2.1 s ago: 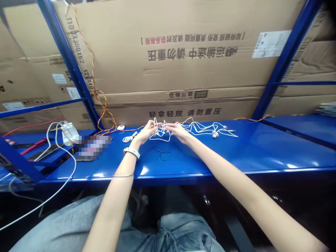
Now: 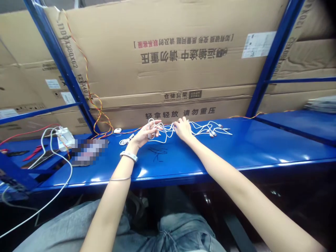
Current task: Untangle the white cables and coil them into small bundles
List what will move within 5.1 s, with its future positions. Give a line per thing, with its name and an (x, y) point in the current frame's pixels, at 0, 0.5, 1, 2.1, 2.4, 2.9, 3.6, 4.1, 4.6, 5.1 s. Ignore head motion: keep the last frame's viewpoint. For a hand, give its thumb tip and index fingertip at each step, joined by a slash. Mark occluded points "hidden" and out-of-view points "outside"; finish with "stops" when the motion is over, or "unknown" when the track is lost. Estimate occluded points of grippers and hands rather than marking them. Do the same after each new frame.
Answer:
white charging cable: (156, 127) (158, 126) (154, 120) (156, 131) (161, 132) (154, 131) (159, 134) (160, 132) (161, 130) (151, 122)
left hand: (158, 130)/(161, 122) (157, 126)/(159, 123) (147, 117)/(147, 121) (151, 118)/(150, 122) (170, 131)/(169, 127) (156, 120)/(156, 128) (160, 122)/(167, 133) (167, 132)/(167, 134) (170, 133)/(165, 138) (156, 122)/(153, 128)
right hand: (175, 126)/(174, 126) (176, 115)/(175, 117) (165, 102)/(165, 103) (167, 132)/(169, 133) (161, 127)/(163, 126) (160, 149)/(164, 147) (159, 127)/(160, 127) (163, 125)/(163, 125) (160, 126)/(161, 129) (160, 136)/(160, 134)

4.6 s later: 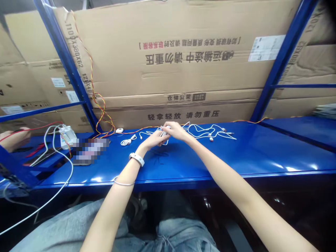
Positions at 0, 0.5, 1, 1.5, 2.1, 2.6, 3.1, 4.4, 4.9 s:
white charging cable: (163, 132) (154, 123) (149, 124) (151, 124) (160, 127) (166, 128) (163, 125) (162, 126) (162, 130)
black twist tie: hidden hidden (163, 149) (167, 136) (162, 129) stops
left hand: (172, 135)/(167, 140) (159, 124)/(155, 129) (154, 123)/(150, 128) (155, 125)/(151, 129) (164, 126)/(162, 133) (167, 130)/(161, 137) (165, 127)/(162, 132) (163, 129)/(159, 131) (165, 133)/(165, 136)
right hand: (162, 127)/(164, 131) (162, 138)/(162, 136) (166, 149)/(165, 150) (168, 136)/(167, 137) (163, 129)/(163, 131) (167, 125)/(163, 120) (167, 129)/(163, 131) (162, 129)/(164, 135) (164, 129)/(164, 129)

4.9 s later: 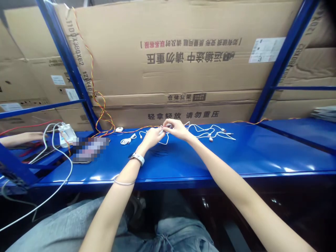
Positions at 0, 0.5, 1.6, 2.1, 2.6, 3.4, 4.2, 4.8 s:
white charging cable: (162, 130) (166, 129) (165, 128) (164, 125) (132, 125) (127, 132) (119, 142) (119, 142)
white charging cable: hidden hidden hidden hidden (153, 134) (153, 134) (151, 128) (147, 128)
left hand: (165, 132)/(165, 135) (166, 132)/(164, 128) (165, 129)/(162, 127) (163, 127)/(160, 128) (132, 127)/(131, 130) unknown
right hand: (164, 128)/(164, 129) (166, 128)/(168, 126) (166, 126)/(167, 126) (166, 121)/(167, 120) (166, 128)/(165, 127) (166, 146)/(165, 146) (171, 133)/(171, 134) (165, 133)/(164, 127)

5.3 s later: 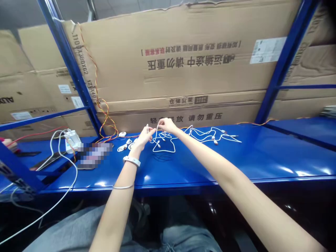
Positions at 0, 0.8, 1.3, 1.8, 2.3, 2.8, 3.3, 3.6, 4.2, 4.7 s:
white charging cable: (154, 130) (148, 130) (135, 124) (149, 134) (159, 132) (135, 130) (137, 132) (161, 135) (145, 131) (155, 129)
left hand: (157, 128)/(154, 129) (147, 124)/(150, 127) (123, 121)/(128, 121) (148, 123)/(148, 128) (165, 137)/(164, 129) (130, 120)/(134, 124) (136, 121)/(137, 126) (163, 144)/(165, 131) (142, 120)/(144, 126) (158, 127)/(157, 129)
right hand: (159, 127)/(158, 128) (166, 134)/(164, 133) (173, 135)/(172, 130) (168, 132)/(168, 132) (164, 136)/(164, 137) (178, 133)/(177, 135) (174, 132)/(176, 132) (171, 131)/(172, 135) (171, 136)/(172, 136) (165, 130)/(168, 135)

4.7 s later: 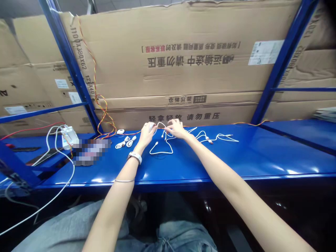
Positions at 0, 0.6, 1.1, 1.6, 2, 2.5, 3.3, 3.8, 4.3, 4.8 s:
white charging cable: (153, 127) (148, 131) (153, 136) (158, 134) (159, 132) (151, 129) (151, 130) (151, 130) (149, 130) (157, 133)
black twist tie: hidden hidden hidden hidden hidden hidden (168, 149) (167, 142) (165, 135) (159, 131)
left hand: (156, 125)/(156, 127) (147, 120)/(150, 125) (163, 137)/(161, 135) (167, 135)/(160, 141) (163, 131)/(163, 136) (152, 128)/(153, 130) (153, 129)/(154, 132) (153, 129)/(154, 132) (151, 128)/(152, 131) (161, 132)/(159, 137)
right hand: (164, 128)/(166, 134) (158, 129)/(158, 135) (154, 130)/(152, 131) (157, 126)/(159, 131) (162, 125)/(161, 130) (166, 150)/(168, 149) (170, 148)/(170, 149) (170, 142)/(168, 142) (168, 139)/(165, 137) (161, 129)/(165, 128)

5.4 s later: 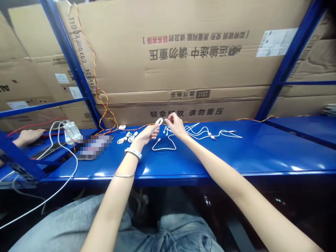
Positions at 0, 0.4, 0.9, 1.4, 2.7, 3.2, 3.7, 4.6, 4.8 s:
left hand: (161, 124)/(159, 129) (164, 123)/(161, 130) (164, 125)/(160, 131) (163, 123)/(160, 130) (163, 125)/(161, 131) (163, 130)/(161, 129) (161, 130)/(160, 129) (161, 127)/(159, 130) (165, 130)/(163, 133)
right hand: (166, 121)/(166, 120) (162, 127)/(160, 130) (161, 127)/(157, 125) (163, 127)/(161, 127) (164, 127)/(161, 129) (164, 129)/(164, 132) (163, 129)/(162, 133) (162, 126)/(164, 125) (162, 128)/(162, 128)

